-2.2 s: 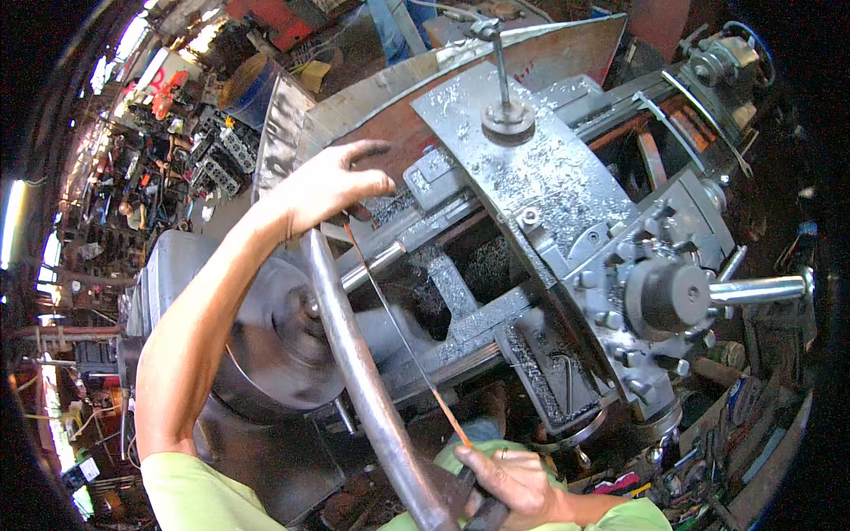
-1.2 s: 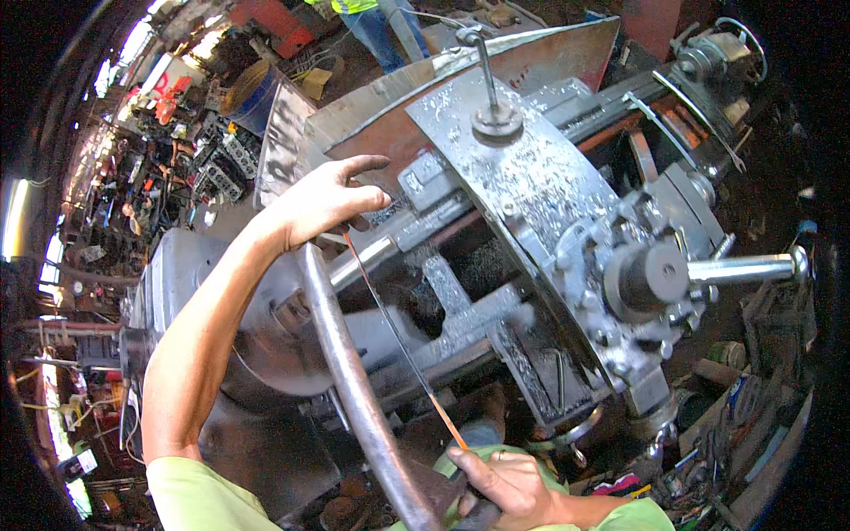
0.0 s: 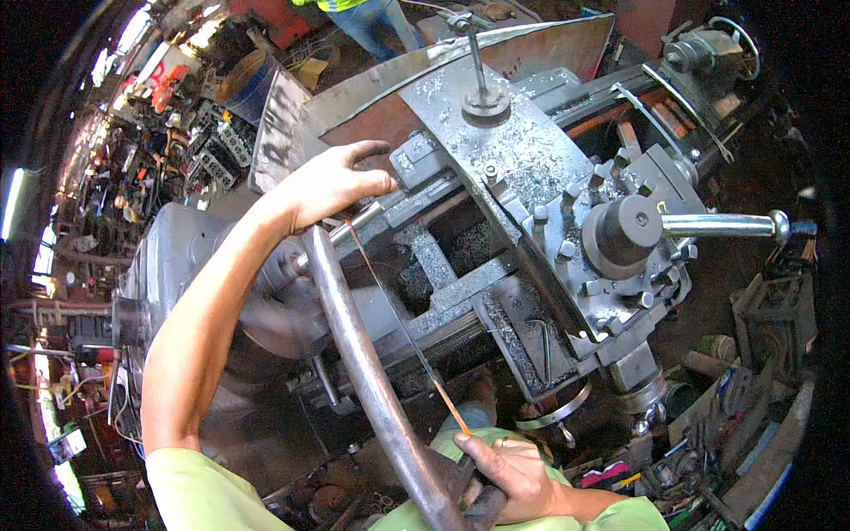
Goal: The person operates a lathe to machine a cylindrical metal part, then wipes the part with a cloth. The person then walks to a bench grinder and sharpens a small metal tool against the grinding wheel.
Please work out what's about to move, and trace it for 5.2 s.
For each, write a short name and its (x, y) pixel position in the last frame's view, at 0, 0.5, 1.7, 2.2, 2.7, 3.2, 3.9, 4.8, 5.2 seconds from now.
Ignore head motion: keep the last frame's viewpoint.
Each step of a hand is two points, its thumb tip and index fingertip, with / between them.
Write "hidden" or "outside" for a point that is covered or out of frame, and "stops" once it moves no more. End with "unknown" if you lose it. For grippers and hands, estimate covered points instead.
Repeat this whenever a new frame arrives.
hacksaw with tubular steel frame: (364, 369) (337, 311) (360, 365) (333, 304) (424, 323) (442, 340) (344, 232) (386, 277) (435, 337)
left hand: (392, 189)/(385, 150) (378, 160)/(377, 137) (389, 189)/(383, 156) (375, 160)/(376, 131) (308, 244)/(261, 178) (501, 429)/(419, 400) (429, 332)/(332, 278) (454, 360)/(383, 310) (481, 414)/(414, 373)
right hand: (459, 495)/(463, 435) (440, 454)/(436, 386) (454, 494)/(459, 433) (443, 454)/(438, 389) (451, 431)/(452, 368) (456, 429)/(468, 391) (400, 339)/(409, 299) (420, 362)/(427, 316) (442, 409)/(448, 354)

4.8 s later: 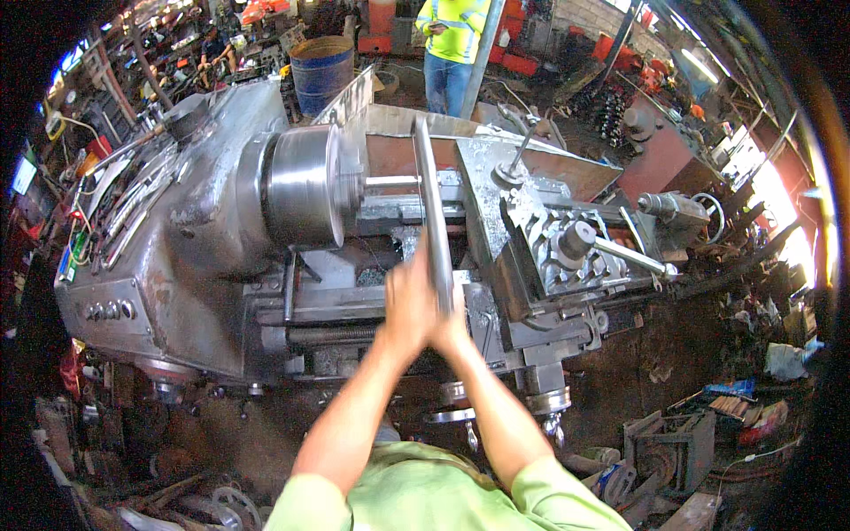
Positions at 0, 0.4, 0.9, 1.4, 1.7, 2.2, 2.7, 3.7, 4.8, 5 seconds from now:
hacksaw with tubular steel frame: (434, 212) (446, 262) (444, 248) (440, 232) (437, 226) (436, 219) (440, 217) (436, 201) (444, 237) (436, 215)
left hand: (455, 278)/(430, 223) (457, 327)/(433, 267) (458, 317)/(432, 258) (451, 300)/(431, 251) (456, 303)/(433, 258) (453, 299)/(432, 257) (459, 296)/(434, 248) (454, 276)/(429, 242) (457, 314)/(428, 263) (452, 284)/(431, 241)
right hand: (408, 292)/(429, 262) (412, 330)/(431, 295) (413, 326)/(431, 291) (408, 315)/(426, 282) (408, 319)/(428, 281) (408, 315)/(427, 278) (409, 316)/(427, 282) (403, 298)/(418, 268) (410, 334)/(429, 297) (406, 298)/(425, 262)

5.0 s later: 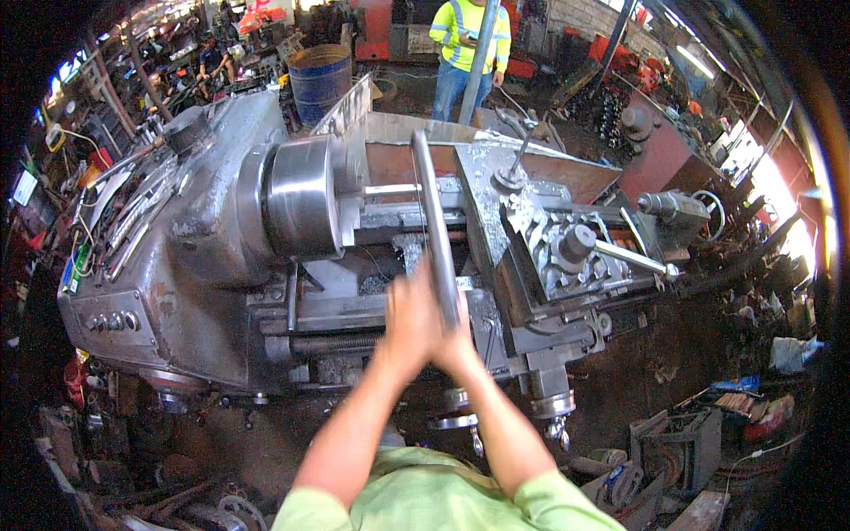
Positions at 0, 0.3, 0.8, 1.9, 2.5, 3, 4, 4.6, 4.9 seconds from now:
hacksaw with tubular steel frame: (436, 223) (443, 230) (440, 204) (434, 209) (435, 241) (431, 214) (422, 152) (433, 179) (433, 215)
left hand: (454, 291)/(432, 249) (455, 314)/(429, 269) (452, 284)/(431, 244) (453, 284)/(431, 248) (448, 312)/(430, 273) (454, 286)/(430, 256) (445, 223)/(423, 209) (450, 256)/(422, 230) (450, 278)/(429, 243)
right hand: (408, 307)/(426, 270) (414, 324)/(429, 293) (413, 295)/(422, 273) (407, 305)/(425, 274) (406, 327)/(428, 286) (411, 301)/(423, 270) (404, 246)/(410, 232) (409, 279)/(419, 261) (404, 296)/(423, 261)

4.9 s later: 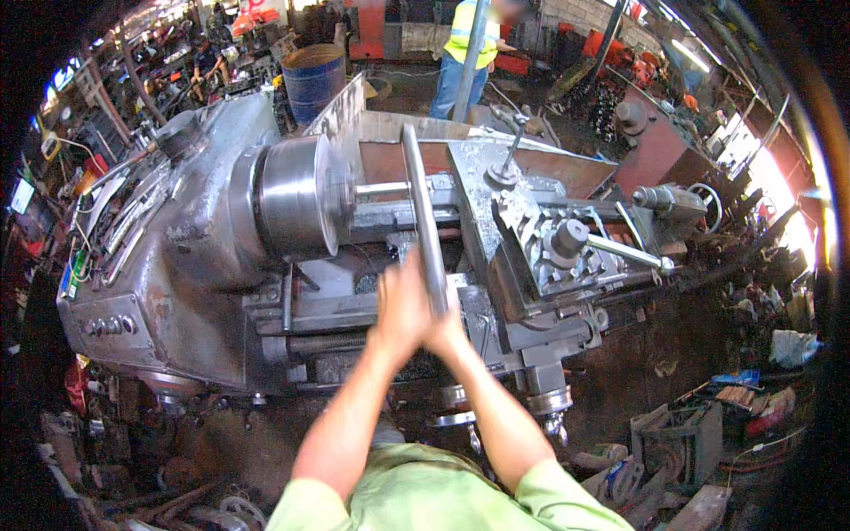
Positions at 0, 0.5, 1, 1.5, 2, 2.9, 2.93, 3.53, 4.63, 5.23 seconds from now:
hacksaw with tubular steel frame: (424, 212) (438, 256) (437, 262) (439, 256) (432, 226) (420, 158) (422, 148) (424, 153) (425, 148) (434, 154)
left hand: (442, 275)/(420, 241) (441, 322)/(420, 270) (446, 338)/(423, 291) (450, 329)/(422, 284) (445, 303)/(423, 264) (443, 223)/(421, 204) (444, 202)/(420, 194) (447, 208)/(422, 198) (441, 193)/(419, 202) (447, 223)/(426, 217)
right hand: (396, 294)/(414, 259) (400, 316)/(418, 279) (403, 345)/(426, 304) (404, 344)/(422, 311) (401, 317)/(417, 285) (402, 247)/(407, 236) (402, 231)/(405, 228) (398, 238)/(402, 234) (403, 221)/(403, 219) (404, 247)/(410, 246)

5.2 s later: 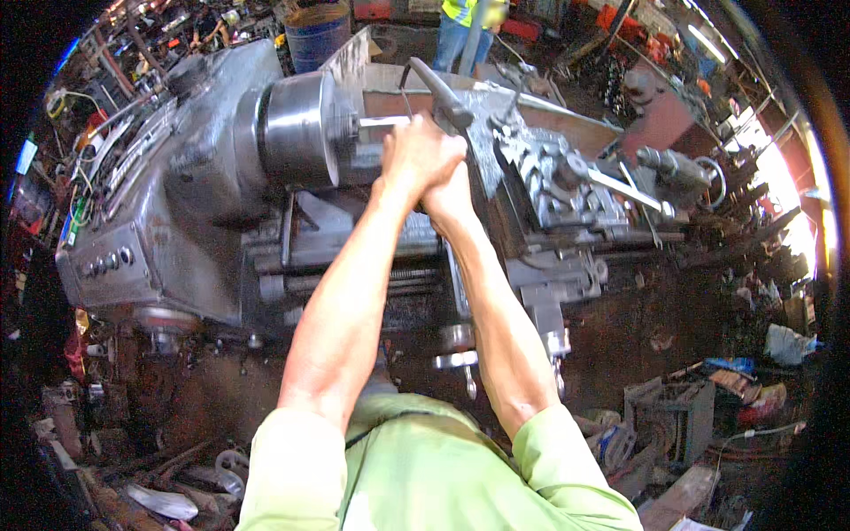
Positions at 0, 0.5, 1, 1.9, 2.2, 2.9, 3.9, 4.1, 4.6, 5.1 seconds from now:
hacksaw with tubular steel frame: (438, 89) (419, 93) (424, 116) (438, 171) (430, 127) (431, 125) (425, 102) (431, 167) (426, 137) (431, 127)
left hand: (449, 154)/(428, 150) (438, 146)/(424, 141) (445, 180)/(423, 152) (453, 243)/(434, 221) (450, 190)/(423, 172) (446, 188)/(418, 170) (442, 161)/(416, 146) (448, 234)/(428, 209) (444, 200)/(420, 178) (445, 186)/(422, 161)
right hand: (406, 177)/(411, 176) (396, 172)/(402, 159) (397, 198)/(412, 174) (401, 269)/(419, 242) (402, 208)/(414, 192) (401, 205)/(417, 187) (395, 185)/(403, 180) (400, 252)/(422, 224) (404, 222)/(412, 207) (403, 207)/(415, 189)

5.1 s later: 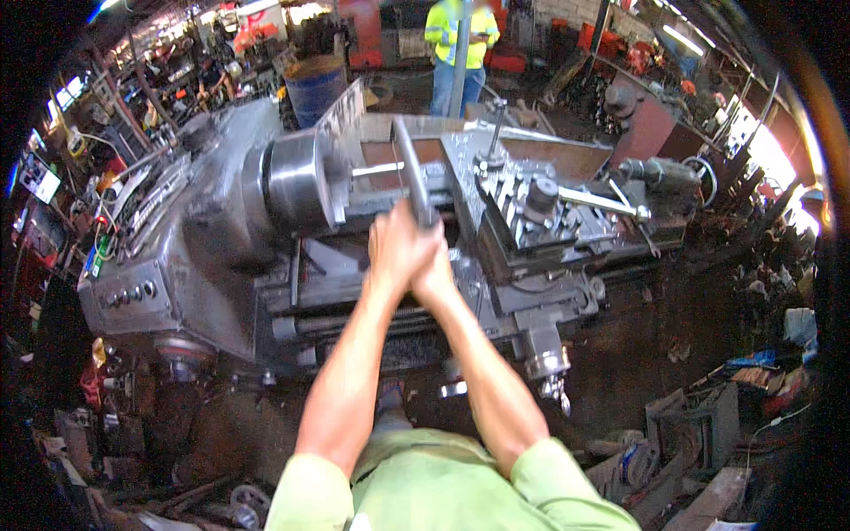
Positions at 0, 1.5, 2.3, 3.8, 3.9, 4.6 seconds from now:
hacksaw with tubular steel frame: (412, 170) (513, 243) (580, 254) outside outside outside
left hand: (428, 222)/(407, 202) (516, 366)/(498, 292) (557, 386)/(581, 326) (542, 157)/(518, 134) (544, 158)/(520, 135) (529, 137)/(515, 117)
right hand: (393, 245)/(404, 228) (466, 347)/(474, 320) (504, 369)/(513, 354) outside outside outside

